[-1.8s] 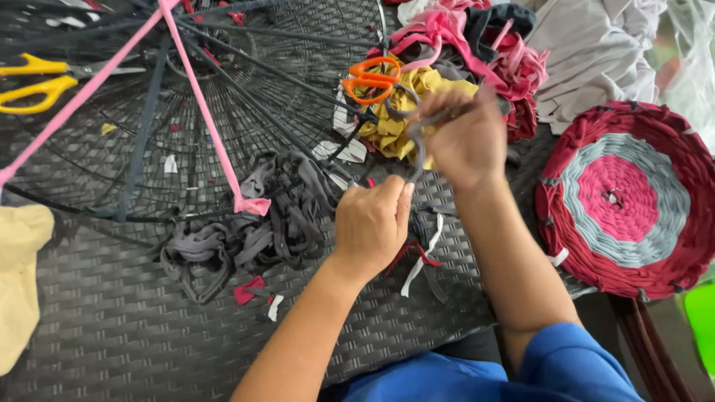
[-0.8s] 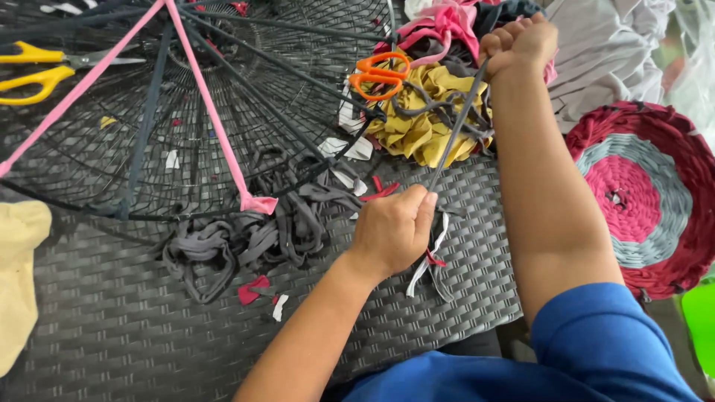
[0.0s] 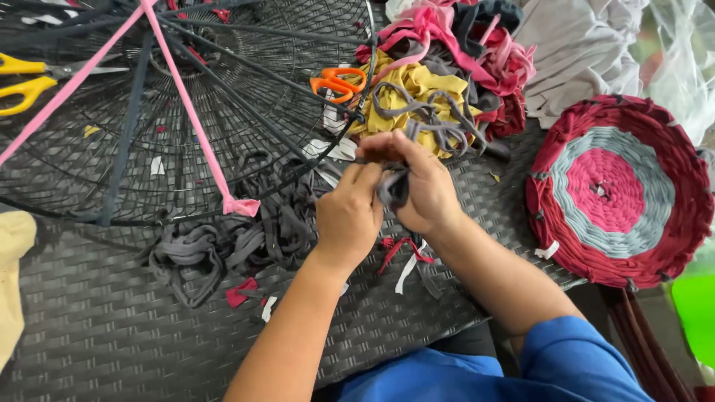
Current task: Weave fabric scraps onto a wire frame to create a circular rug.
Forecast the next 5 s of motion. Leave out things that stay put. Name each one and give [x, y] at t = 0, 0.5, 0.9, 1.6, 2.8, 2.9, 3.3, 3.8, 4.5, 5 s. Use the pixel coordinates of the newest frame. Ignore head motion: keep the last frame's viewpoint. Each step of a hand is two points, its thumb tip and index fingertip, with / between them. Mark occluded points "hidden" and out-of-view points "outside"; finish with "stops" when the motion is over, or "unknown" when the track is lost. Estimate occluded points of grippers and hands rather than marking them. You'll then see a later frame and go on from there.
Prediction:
looped gray fabric strip: [393, 184] [405, 119] [408, 145] [429, 113] [422, 98] [421, 90] [398, 44] [341, 157] [281, 210] [290, 227]
left hand: [385, 181]/[381, 181] [377, 165]/[367, 176] [393, 189]/[384, 204] [403, 202]/[394, 213] [390, 194]/[384, 173] [387, 190]/[387, 179] [384, 199]/[398, 160] [368, 179]/[382, 170] [346, 212]/[323, 204] [409, 231]/[405, 237]
right hand: [404, 133]/[367, 138] [379, 136]/[352, 130] [461, 65]/[453, 75] [484, 9]/[482, 7] [425, 116]/[427, 89] [436, 102]/[433, 85] [431, 16]/outside [389, 129]/[365, 115] [329, 191]/[286, 166] [345, 180]/[349, 175]

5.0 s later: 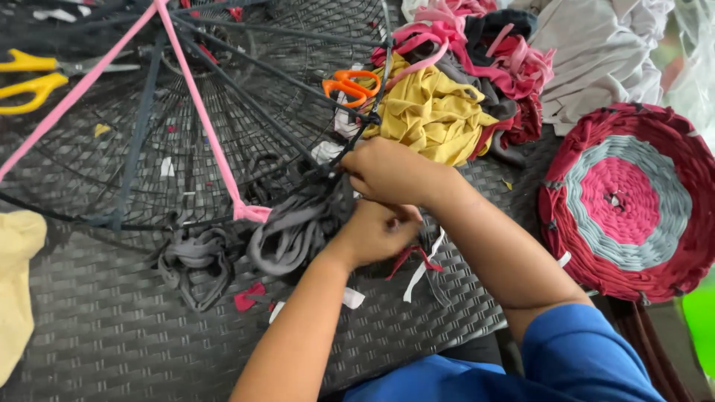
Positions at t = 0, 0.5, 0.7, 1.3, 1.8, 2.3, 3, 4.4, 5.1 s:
wide gray fabric strip: [467, 78] [467, 78] [467, 78] [467, 78] [467, 78] [467, 78] [467, 78] [456, 89] [456, 92]
red fabric strip with white stitching: [522, 121] [522, 121] [522, 121] [495, 132] [488, 99] [502, 119] stops
black fabric scrap: [494, 33] [494, 33] [494, 33] [494, 33] [494, 33] [494, 33] [530, 24] [504, 25] [504, 25]
left hand: [416, 230]/[413, 236] [405, 199]/[413, 206] [412, 200]/[428, 210] [407, 205]/[416, 194] [390, 186]/[384, 145] [396, 204]/[404, 178] [400, 200]/[399, 166] [382, 184]/[374, 159] [386, 184]/[371, 147]
right hand: [355, 178]/[359, 173] [358, 182]/[324, 178] [396, 134]/[386, 120] [505, 128]/[500, 120] [373, 196]/[363, 185] [461, 67]/[461, 61] [555, 23]/[557, 8] [392, 181]/[391, 169] [399, 188]/[398, 177]

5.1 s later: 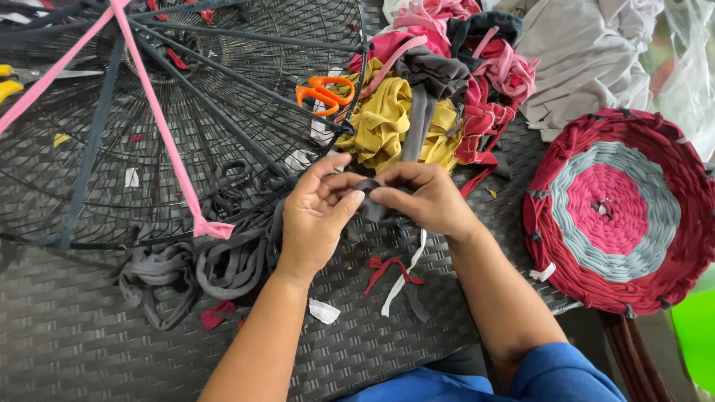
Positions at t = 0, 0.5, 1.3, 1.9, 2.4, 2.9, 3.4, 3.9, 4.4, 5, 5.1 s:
left hand: [362, 195]/[347, 156] [376, 194]/[371, 182] [343, 181]/[352, 185] [355, 189]/[363, 185] [357, 192]/[364, 187] [344, 182]/[348, 178] [373, 199]/[349, 175] [364, 194]/[341, 177] [368, 192]/[350, 182] [360, 183]/[360, 181] [360, 185]/[361, 182]
right hand: [377, 198]/[376, 187] [378, 182]/[378, 172] [370, 188]/[361, 181] [370, 195]/[370, 192] [368, 186]/[367, 190] [403, 160]/[385, 150] [366, 194]/[377, 138] [374, 196]/[382, 151] [380, 189]/[379, 153] [384, 187]/[380, 181] [374, 194]/[373, 184]

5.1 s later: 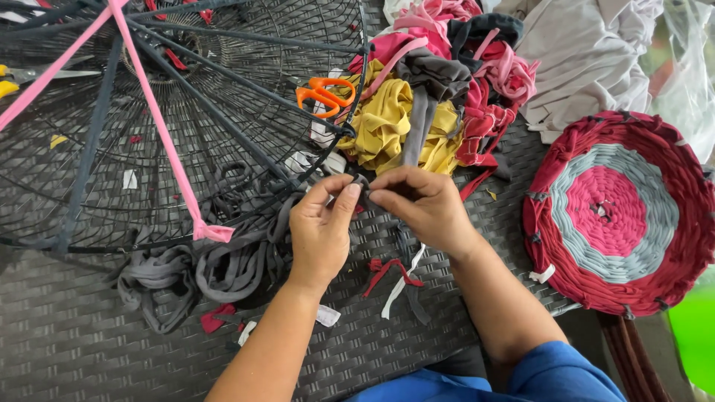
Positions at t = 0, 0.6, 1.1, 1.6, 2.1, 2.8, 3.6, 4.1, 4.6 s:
wide gray fabric strip: [422, 108] [422, 108] [420, 108] [421, 112] [423, 110] [421, 111] [421, 111] [396, 128] [409, 163]
left hand: [358, 187]/[360, 184] [364, 194]/[368, 189] [365, 201]/[371, 191] [312, 173]/[322, 172] [367, 195]/[362, 182] [362, 195]/[365, 193] [371, 208]/[370, 204] [277, 186]/[276, 174] [378, 265]/[380, 252]
right hand: [372, 196]/[372, 187] [374, 192]/[379, 181] [379, 194]/[376, 191] [394, 200]/[393, 197] [374, 191]/[372, 187] [371, 195]/[371, 196] [376, 191]/[373, 194] [384, 166]/[395, 121] [439, 124]/[414, 120]

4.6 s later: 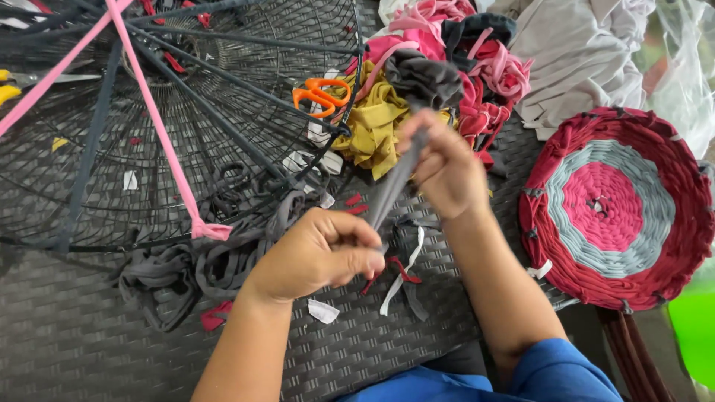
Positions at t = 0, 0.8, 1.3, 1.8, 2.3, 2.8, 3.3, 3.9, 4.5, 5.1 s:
wide gray fabric strip: [404, 162] [367, 161] [338, 199] [355, 184] [395, 181] [386, 174] [359, 193] [363, 196] stops
left hand: [375, 263]/[377, 251] [333, 182]/[335, 185] [282, 167]/[280, 168] [345, 185]/[342, 185] [353, 224]/[354, 221] [345, 188]/[342, 191] [358, 198]/[352, 200] [350, 187]/[350, 182] [359, 201]/[362, 192] [362, 200]/[366, 187]
right hand: [434, 124]/[410, 120] [363, 210]/[348, 196] [365, 231]/[378, 225] [394, 168]/[351, 164] [444, 127]/[449, 99] [444, 131]/[437, 130] [373, 187]/[377, 182] [375, 186]/[378, 179] [364, 200]/[373, 194] [372, 193]/[370, 190]

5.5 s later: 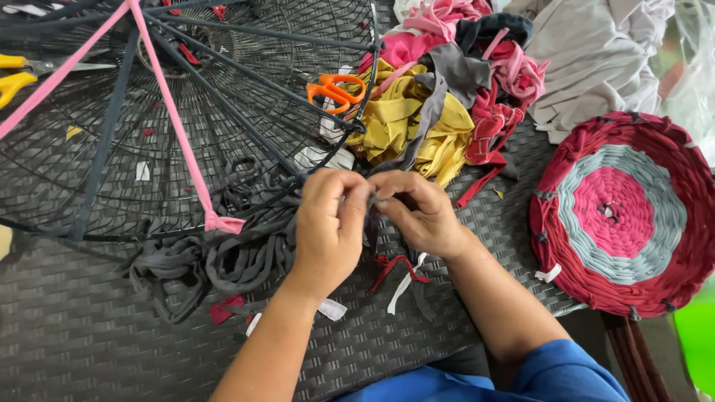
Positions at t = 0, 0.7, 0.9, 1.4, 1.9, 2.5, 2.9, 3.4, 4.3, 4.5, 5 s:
wide gray fabric strip: [373, 199] [384, 177] [379, 182] [353, 164] [379, 181] [382, 182] [384, 175] [379, 183] [376, 184] [375, 181] [379, 190]
left hand: [365, 184]/[368, 188] [338, 168]/[335, 161] [370, 197]/[373, 195] [226, 153]/[231, 148] [373, 192]/[373, 188] [374, 197]/[377, 186] [351, 182]/[353, 191] [373, 197]/[372, 192] [369, 186]/[370, 187] [365, 182]/[364, 184] [352, 193]/[362, 192]
right hand: [377, 201]/[377, 197] [458, 133]/[457, 128] [395, 180]/[392, 175] [431, 151]/[430, 150] [393, 183]/[401, 171] [384, 185]/[392, 183] [432, 144]/[427, 154] [389, 184]/[387, 181] [384, 187]/[383, 189] [375, 190]/[385, 185] [400, 176]/[404, 180]

